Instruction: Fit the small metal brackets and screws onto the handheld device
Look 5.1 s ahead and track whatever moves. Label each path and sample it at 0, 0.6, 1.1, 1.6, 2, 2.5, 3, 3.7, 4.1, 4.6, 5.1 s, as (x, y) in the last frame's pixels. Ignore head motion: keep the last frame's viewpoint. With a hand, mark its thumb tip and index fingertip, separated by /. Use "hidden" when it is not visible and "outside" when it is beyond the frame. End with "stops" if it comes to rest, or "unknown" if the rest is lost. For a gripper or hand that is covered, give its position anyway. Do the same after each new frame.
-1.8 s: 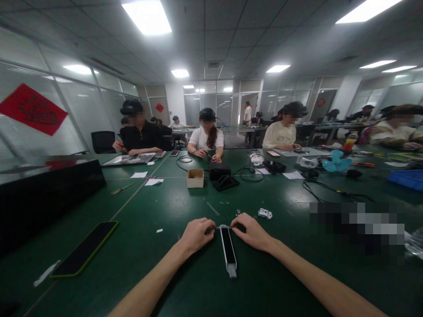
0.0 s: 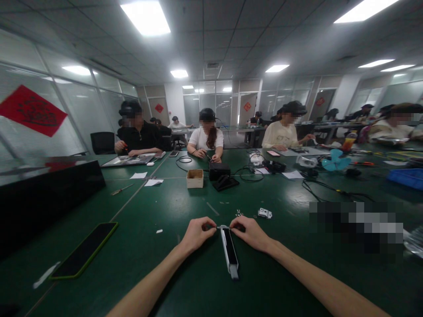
left hand: (216, 229)/(216, 228) (218, 231)/(219, 231) (218, 232)/(219, 230) (217, 231)/(219, 229) (217, 231)/(218, 229) (218, 231)/(219, 229) (217, 230)/(218, 228) (224, 233)/(224, 227) (225, 232)/(225, 232) (215, 229)/(215, 227) (214, 232)/(216, 231)
right hand: (233, 229)/(230, 230) (232, 228)/(230, 229) (233, 229)/(230, 228) (242, 213)/(238, 210) (242, 213)/(239, 212) (247, 213)/(245, 214) (246, 212)/(247, 214) (233, 219)/(233, 224) (226, 228)/(227, 233) (232, 224)/(230, 226) (235, 228)/(233, 230)

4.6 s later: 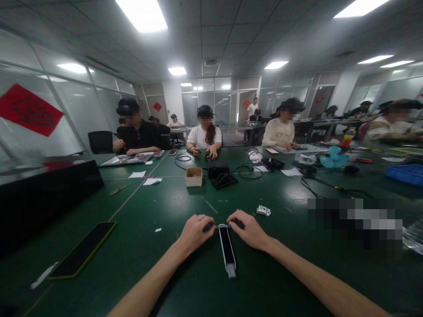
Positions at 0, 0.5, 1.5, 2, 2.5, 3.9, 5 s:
left hand: (213, 227)/(214, 226) (213, 231)/(214, 229) (215, 231)/(215, 225) (211, 223)/(212, 221) (211, 223)/(212, 221) (221, 231)/(224, 228) (213, 230)/(215, 229)
right hand: (230, 222)/(228, 224) (233, 226)/(232, 228) (243, 206)/(242, 210) (244, 211)/(240, 211) (247, 216)/(249, 220) (225, 228)/(225, 227) (232, 228)/(231, 229)

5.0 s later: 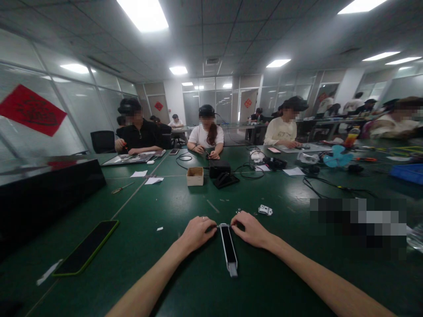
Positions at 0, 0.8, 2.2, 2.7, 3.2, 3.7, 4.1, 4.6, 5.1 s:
right hand: (234, 227)/(233, 228) (233, 226)/(232, 227) (245, 213)/(244, 214) (249, 219)/(250, 220) (230, 224)/(230, 224) (229, 224)/(227, 224) (234, 223)/(234, 226) stops

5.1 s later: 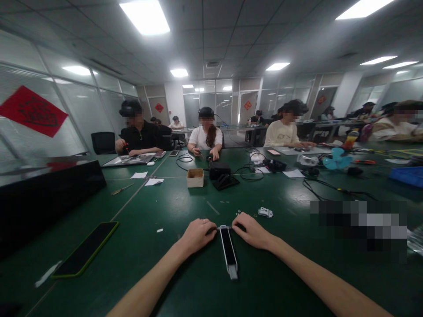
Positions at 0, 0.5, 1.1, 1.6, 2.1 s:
right hand: (233, 227)/(233, 230) (233, 227)/(232, 228) (232, 227)/(232, 229) (235, 222)/(234, 225) (241, 215)/(237, 214)

